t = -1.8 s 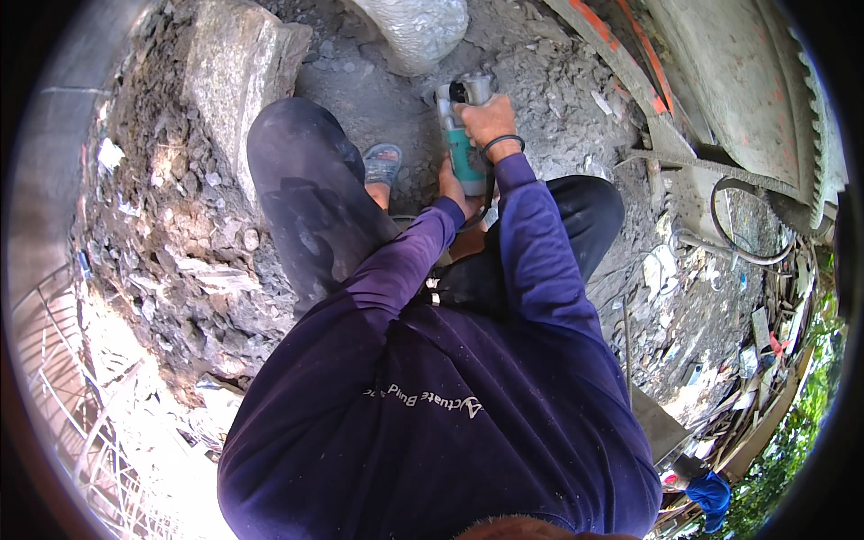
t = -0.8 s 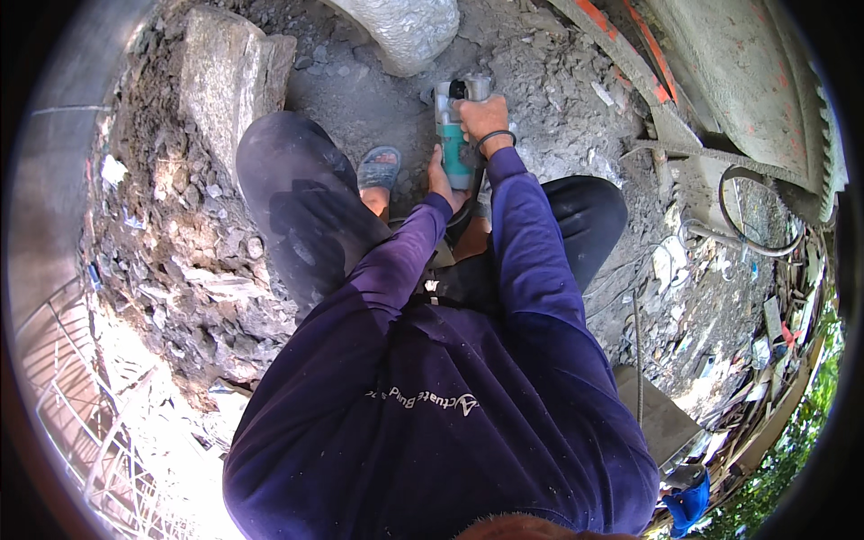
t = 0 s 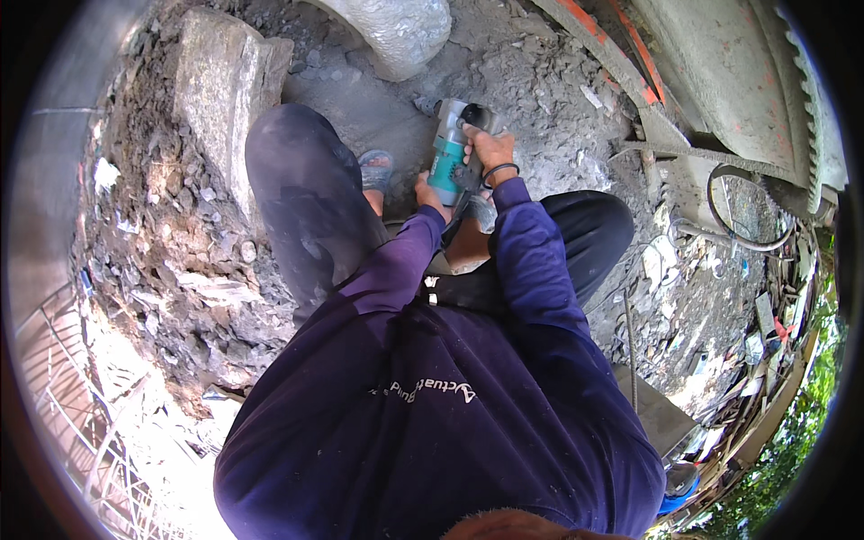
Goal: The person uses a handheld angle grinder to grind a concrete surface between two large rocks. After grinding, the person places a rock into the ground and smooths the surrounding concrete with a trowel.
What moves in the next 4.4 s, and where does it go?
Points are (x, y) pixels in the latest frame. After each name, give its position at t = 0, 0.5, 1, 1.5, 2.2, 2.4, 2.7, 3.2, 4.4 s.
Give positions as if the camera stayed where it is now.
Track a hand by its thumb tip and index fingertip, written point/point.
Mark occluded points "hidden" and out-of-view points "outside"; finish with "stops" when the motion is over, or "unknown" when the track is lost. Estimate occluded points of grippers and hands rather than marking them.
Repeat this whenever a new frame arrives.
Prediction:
teal and grey corded power tool: (452, 151) (463, 143) (451, 132) (443, 131) (424, 141) (422, 136) (462, 114) (438, 137) (429, 129)
left hand: (426, 166)/(450, 164) (425, 165)/(451, 164) (425, 160)/(449, 158) (418, 160)/(440, 158) (406, 166)/(432, 163) (403, 158)/(429, 157) (431, 128)/(448, 137) (405, 152)/(427, 153) (394, 155)/(417, 149)
right hand: (466, 123)/(471, 136) (474, 109)/(481, 121) (455, 98)/(462, 105) (447, 98)/(453, 107) (431, 111)/(434, 119) (431, 108)/(433, 116) (477, 79)/(480, 85) (456, 112)/(458, 120) (439, 93)/(444, 99)

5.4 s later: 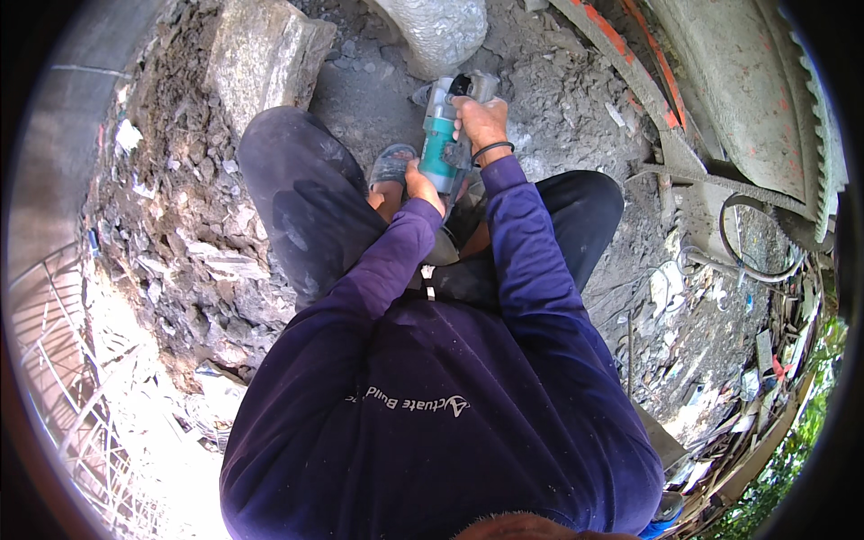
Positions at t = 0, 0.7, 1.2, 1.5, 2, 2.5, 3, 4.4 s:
teal and grey corded power tool: (444, 131) (444, 133) (443, 135) (438, 137) (427, 140) (412, 144) (403, 128) (447, 138)
left hand: (414, 155)/(439, 154) (413, 156)/(437, 155) (413, 157)/(436, 156) (411, 160)/(433, 158) (405, 164)/(426, 163) (390, 170)/(413, 167) (376, 175)/(392, 172) (426, 163)/(446, 168)
right hand: (453, 97)/(459, 108) (454, 99)/(459, 110) (458, 103)/(457, 109) (452, 109)/(452, 119) (436, 111)/(437, 120) (411, 111)/(421, 122) (392, 127)/(409, 119) (446, 116)/(451, 116)

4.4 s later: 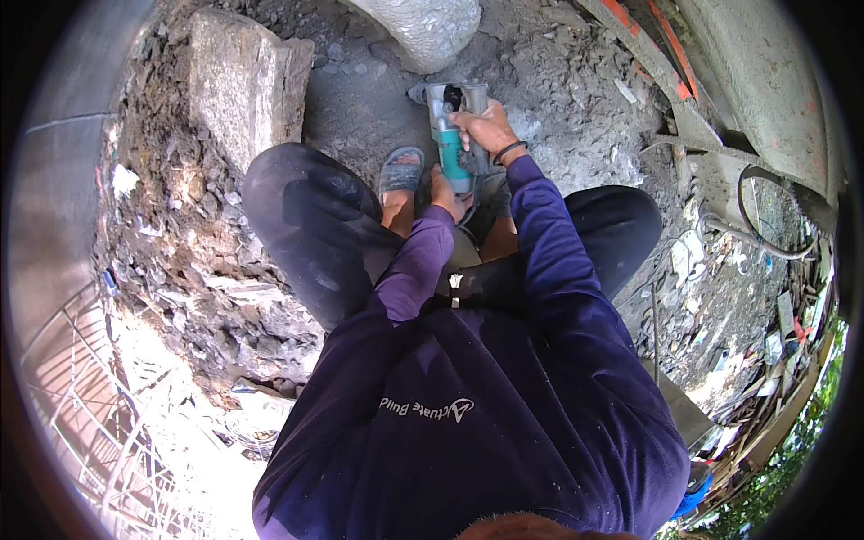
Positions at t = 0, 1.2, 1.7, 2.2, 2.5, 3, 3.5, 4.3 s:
teal and grey corded power tool: (455, 136) (467, 128) (453, 131) (458, 131) (451, 126) (454, 132) (456, 128) (448, 114)
left hand: (435, 162)/(457, 164) (446, 155)/(463, 168) (428, 152)/(448, 149) (431, 152)/(453, 147) (424, 146)/(442, 142) (429, 153)/(446, 149) (427, 155)/(443, 152) (422, 141)/(444, 138)
right hand: (451, 118)/(456, 116) (467, 105)/(474, 113) (462, 101)/(467, 109) (463, 101)/(470, 110) (460, 96)/(465, 105) (464, 101)/(468, 111) (464, 100)/(468, 109) (455, 81)/(460, 87)

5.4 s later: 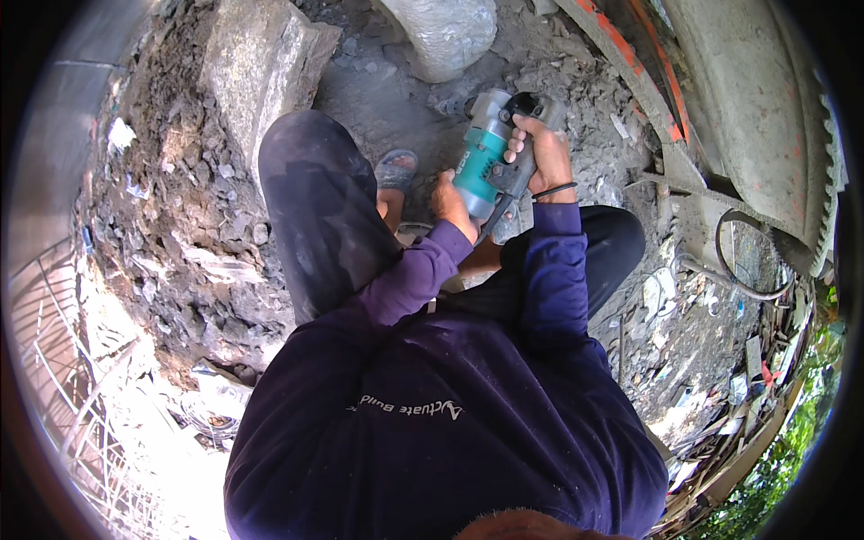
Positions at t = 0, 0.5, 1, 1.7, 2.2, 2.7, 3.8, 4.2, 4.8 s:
teal and grey corded power tool: (490, 151) (430, 151) (419, 134) (451, 152) (467, 165) (469, 138) (443, 147) (442, 165) (442, 171)
left hand: (448, 168)/(464, 170) (411, 169)/(427, 165) (404, 164)/(425, 159) (435, 181)/(428, 192) (448, 170)/(472, 177) (440, 148)/(462, 157) (421, 180)/(452, 176) (420, 190)/(445, 184) (421, 193)/(446, 191)
right hand: (517, 119)/(517, 122) (438, 132)/(439, 134) (417, 116)/(422, 120) (454, 166)/(459, 169) (478, 140)/(481, 145) (478, 91)/(483, 98) (446, 114)/(450, 126) (448, 137)/(452, 150) (454, 147)/(457, 162)

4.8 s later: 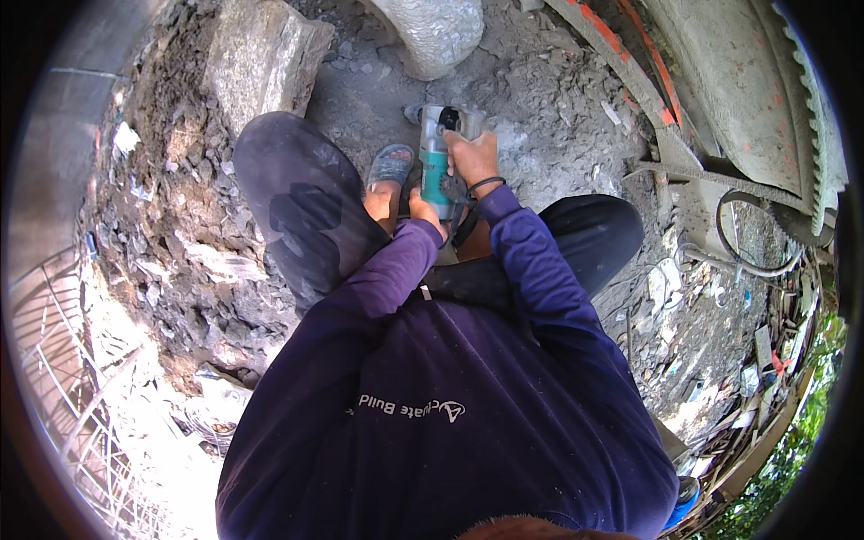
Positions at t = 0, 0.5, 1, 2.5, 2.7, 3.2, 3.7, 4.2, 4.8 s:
teal and grey corded power tool: (437, 159) (439, 166) (447, 169) (470, 133) (480, 119) (463, 132) (475, 134) (465, 130) (478, 121)
left hand: (418, 184)/(443, 181) (421, 190)/(444, 188) (430, 194)/(449, 191) (443, 154)/(468, 162) (466, 141)/(485, 158) (428, 152)/(451, 153) (444, 156)/(466, 159) (435, 156)/(460, 155) (441, 157)/(472, 155)
right hand: (447, 132)/(450, 147) (449, 143)/(452, 157) (456, 144)/(458, 158) (484, 102)/(486, 110) (490, 85)/(495, 92) (478, 98)/(480, 106) (493, 101)/(493, 108) (479, 90)/(483, 98) (485, 80)/(490, 86)

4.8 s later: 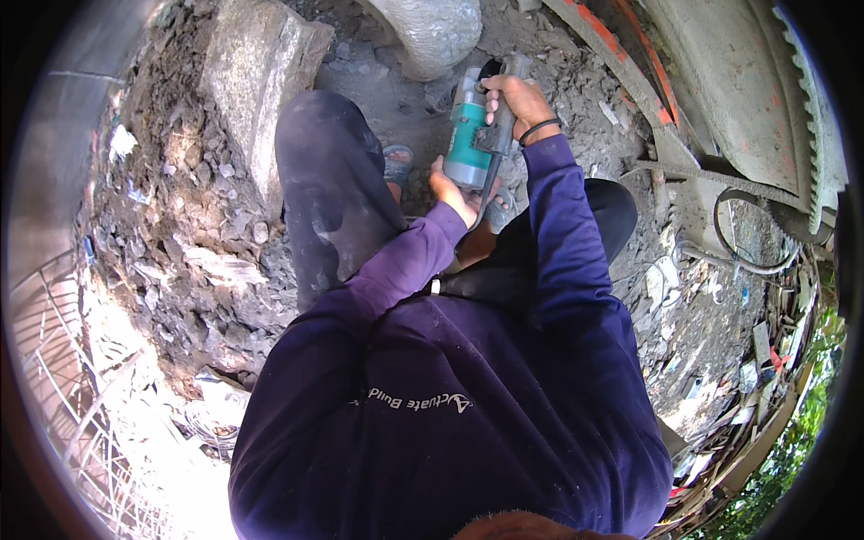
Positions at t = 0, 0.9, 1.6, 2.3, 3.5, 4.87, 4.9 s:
teal and grey corded power tool: (475, 124) (459, 120) (414, 130) (407, 146) (464, 142) (646, 247) (640, 240)
left hand: (438, 160)/(469, 158) (440, 163)/(476, 156) (421, 170)/(449, 157) (401, 186)/(423, 182) (440, 163)/(461, 172) (603, 163)/(585, 156) (584, 149)/(568, 141)
right hand: (483, 84)/(488, 90) (443, 75)/(454, 84) (380, 102)/(396, 112) (366, 158)/(377, 149) (463, 111)/(472, 123) (687, 236)/(680, 245) (675, 233)/(666, 243)

